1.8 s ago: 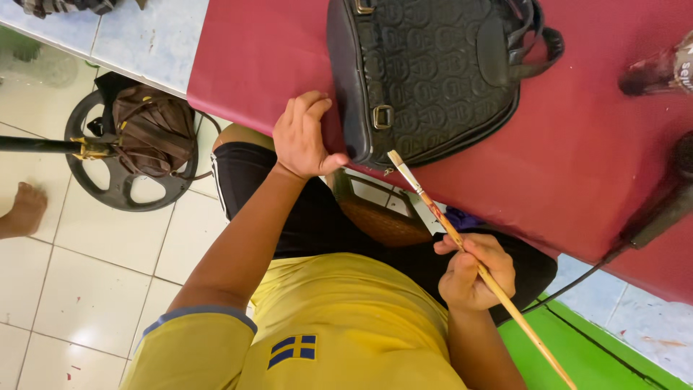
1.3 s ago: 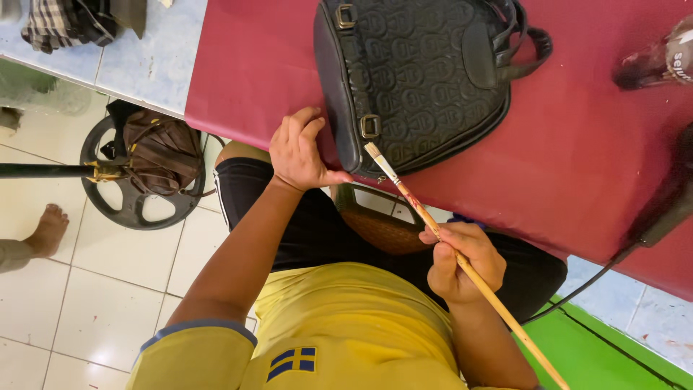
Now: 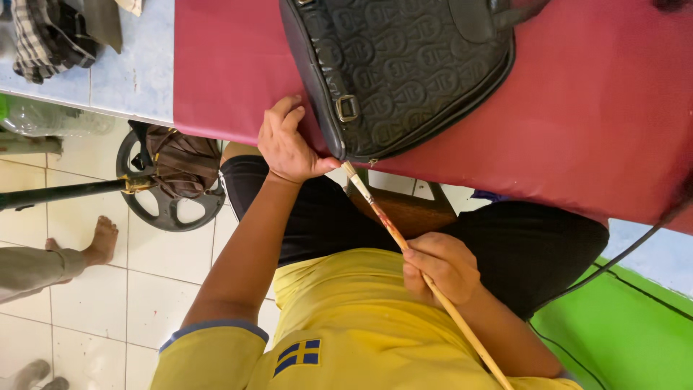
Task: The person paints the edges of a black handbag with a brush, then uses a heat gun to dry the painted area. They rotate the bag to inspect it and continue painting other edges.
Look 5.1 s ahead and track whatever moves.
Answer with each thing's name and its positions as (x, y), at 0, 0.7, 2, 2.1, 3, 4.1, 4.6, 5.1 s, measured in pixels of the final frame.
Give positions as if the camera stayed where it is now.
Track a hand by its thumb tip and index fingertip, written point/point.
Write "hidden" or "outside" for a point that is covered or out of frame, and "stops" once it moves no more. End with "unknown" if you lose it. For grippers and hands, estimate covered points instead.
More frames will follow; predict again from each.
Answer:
long wooden paintbrush: (422, 272) (443, 265) (431, 270) (431, 273) (436, 253) (453, 273) (463, 274) (482, 263)
right hand: (407, 269)/(405, 260) (427, 255)/(426, 247) (410, 256)/(408, 247) (413, 261)/(409, 251) (417, 240)/(414, 230) (430, 248)/(427, 242) (440, 247)/(436, 246) (462, 230)/(459, 231)

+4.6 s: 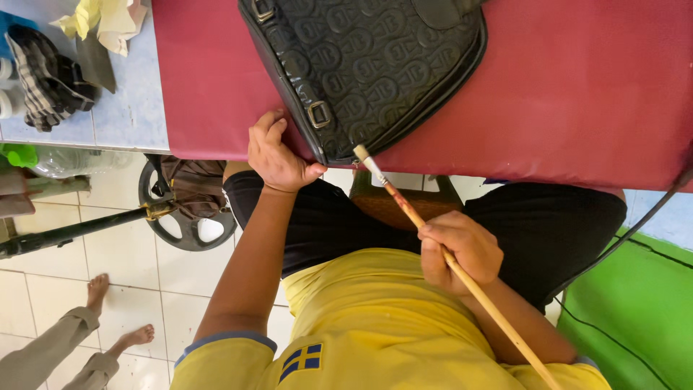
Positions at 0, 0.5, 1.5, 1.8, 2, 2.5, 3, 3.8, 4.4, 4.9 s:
long wooden paintbrush: (452, 263) (471, 250) (457, 244) (469, 224) (467, 206) (473, 214) (471, 204) (478, 229) (491, 202) (479, 194)
right hand: (425, 238)/(423, 238) (448, 219)/(446, 220) (421, 215)/(416, 215) (429, 197)/(424, 201) (431, 179)/(424, 181) (429, 190)/(424, 194) (430, 179)/(424, 183) (424, 196)/(421, 197) (429, 164)/(429, 170) (414, 158)/(412, 169)

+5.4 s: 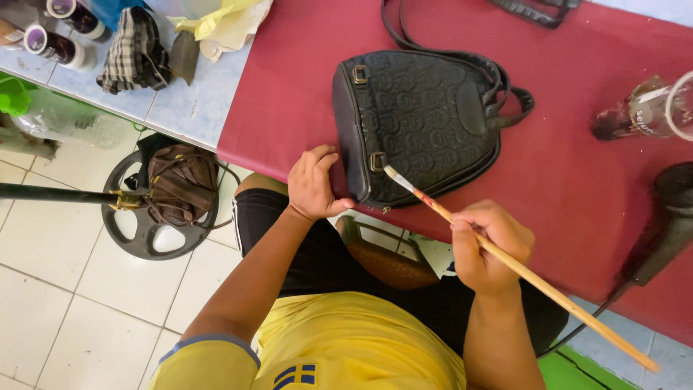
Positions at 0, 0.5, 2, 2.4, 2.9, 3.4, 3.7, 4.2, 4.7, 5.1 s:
long wooden paintbrush: (509, 261) (552, 285) (453, 251) (469, 223) (495, 213) (493, 237) (463, 260) (433, 298) (435, 288) (429, 291)
left hand: (356, 212)/(338, 164) (352, 168)/(369, 161) (333, 170)/(328, 151) (335, 170)/(329, 150) stops
right hand: (464, 219)/(457, 230) (531, 262)/(524, 260) (431, 217)/(425, 222) (425, 187)/(419, 193) (435, 189)/(430, 200) (428, 197)/(423, 206) (436, 236)/(435, 240) (415, 285)/(413, 284) (424, 283)/(423, 275) (424, 290)/(420, 284)

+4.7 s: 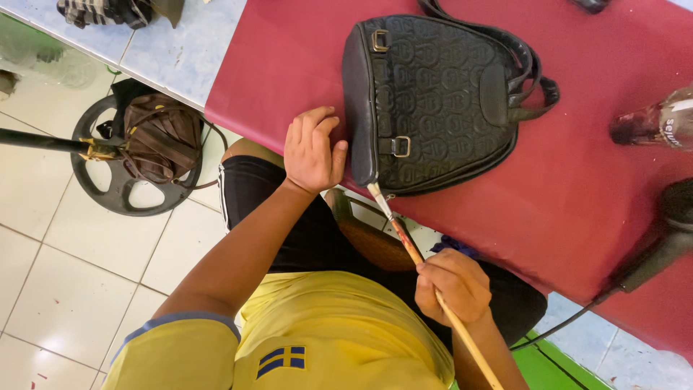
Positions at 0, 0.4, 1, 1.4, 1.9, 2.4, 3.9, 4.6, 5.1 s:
long wooden paintbrush: (435, 289) (427, 291) (503, 173) (516, 132) (508, 130) (514, 102) (521, 134) (538, 250) (482, 282)
right hand: (424, 283)/(423, 274) (423, 290)/(418, 281) (453, 137)/(445, 146) (459, 110)/(449, 125) (463, 131)/(456, 145) (462, 82)/(451, 100) (449, 97)/(440, 117) (454, 193)/(452, 224) (452, 244)/(445, 251)

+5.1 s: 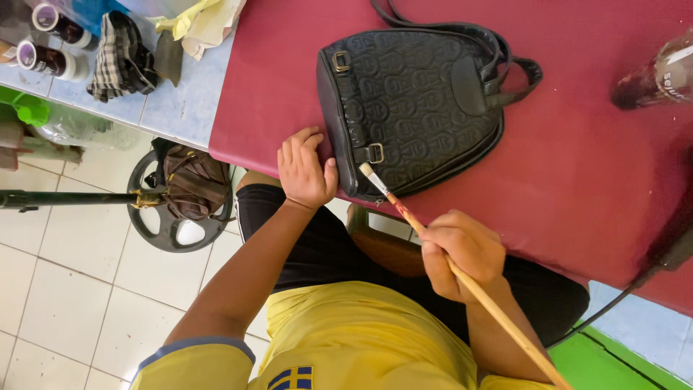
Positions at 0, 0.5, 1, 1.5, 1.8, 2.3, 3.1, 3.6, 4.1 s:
long wooden paintbrush: (460, 274) (470, 294) (433, 291) outside outside (404, 318) (446, 271) (441, 298) (453, 296)
left hand: (333, 166)/(323, 146) (333, 165)/(323, 144) (290, 169)/(284, 146) (77, 317)/(88, 306) (65, 336)/(81, 336) (178, 228)/(193, 213) (348, 197)/(342, 158) stops
right hand: (426, 240)/(422, 248) (432, 260)/(426, 266) (363, 256)/(363, 261) outside outside (386, 327)/(396, 290) (422, 251)/(424, 251) (414, 269)/(415, 272) (432, 258)/(433, 269)

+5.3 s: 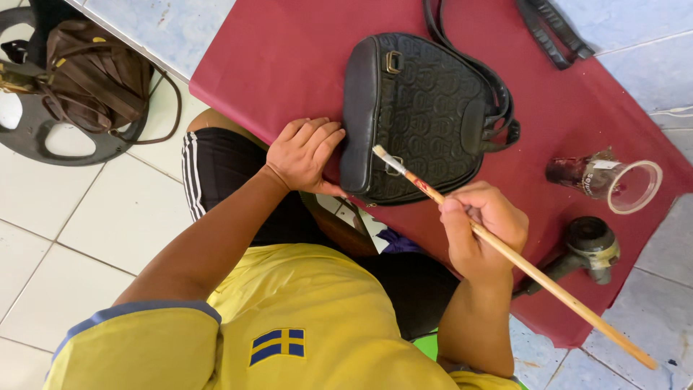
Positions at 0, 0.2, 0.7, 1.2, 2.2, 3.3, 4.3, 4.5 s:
long wooden paintbrush: (499, 246) (514, 255) (510, 259) (490, 261) (523, 189) (491, 71) (519, 207) (504, 228)
right hand: (452, 201)/(451, 214) (438, 213)/(442, 230) (449, 204)/(450, 225) (443, 214)/(443, 232) (464, 151)/(464, 167) (439, 42)/(443, 58) (446, 171)/(449, 186) (446, 192)/(449, 203)

